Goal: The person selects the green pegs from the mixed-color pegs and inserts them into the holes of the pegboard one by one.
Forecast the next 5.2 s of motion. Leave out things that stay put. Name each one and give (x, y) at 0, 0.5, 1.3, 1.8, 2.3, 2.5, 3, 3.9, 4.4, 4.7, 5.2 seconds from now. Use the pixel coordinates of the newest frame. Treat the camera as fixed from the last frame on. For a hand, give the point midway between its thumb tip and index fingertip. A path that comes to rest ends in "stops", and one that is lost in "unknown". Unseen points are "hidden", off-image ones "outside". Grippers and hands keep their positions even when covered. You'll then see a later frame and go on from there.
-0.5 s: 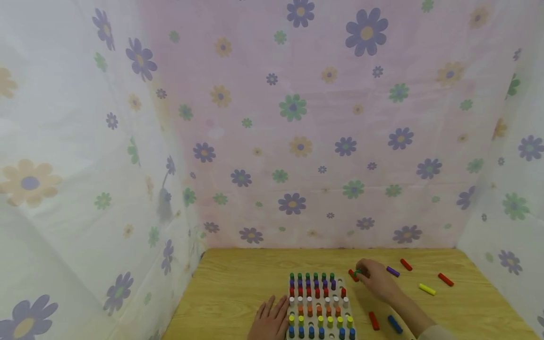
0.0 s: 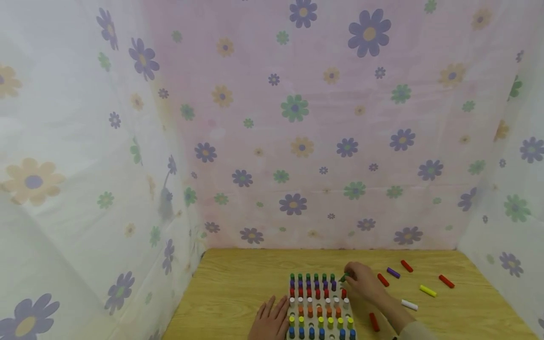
right hand: (339, 276) (337, 277) (334, 277) (334, 278) (334, 282) (336, 280) (355, 279) (360, 284) (360, 284) (362, 281) (357, 284)

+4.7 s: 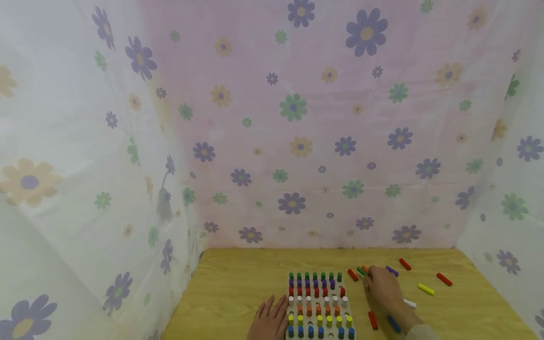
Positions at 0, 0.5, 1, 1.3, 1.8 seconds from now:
green peg: (362, 272) (359, 279) (348, 286) (346, 286) hidden
right hand: (361, 280) (356, 283) (346, 288) (343, 288) unknown

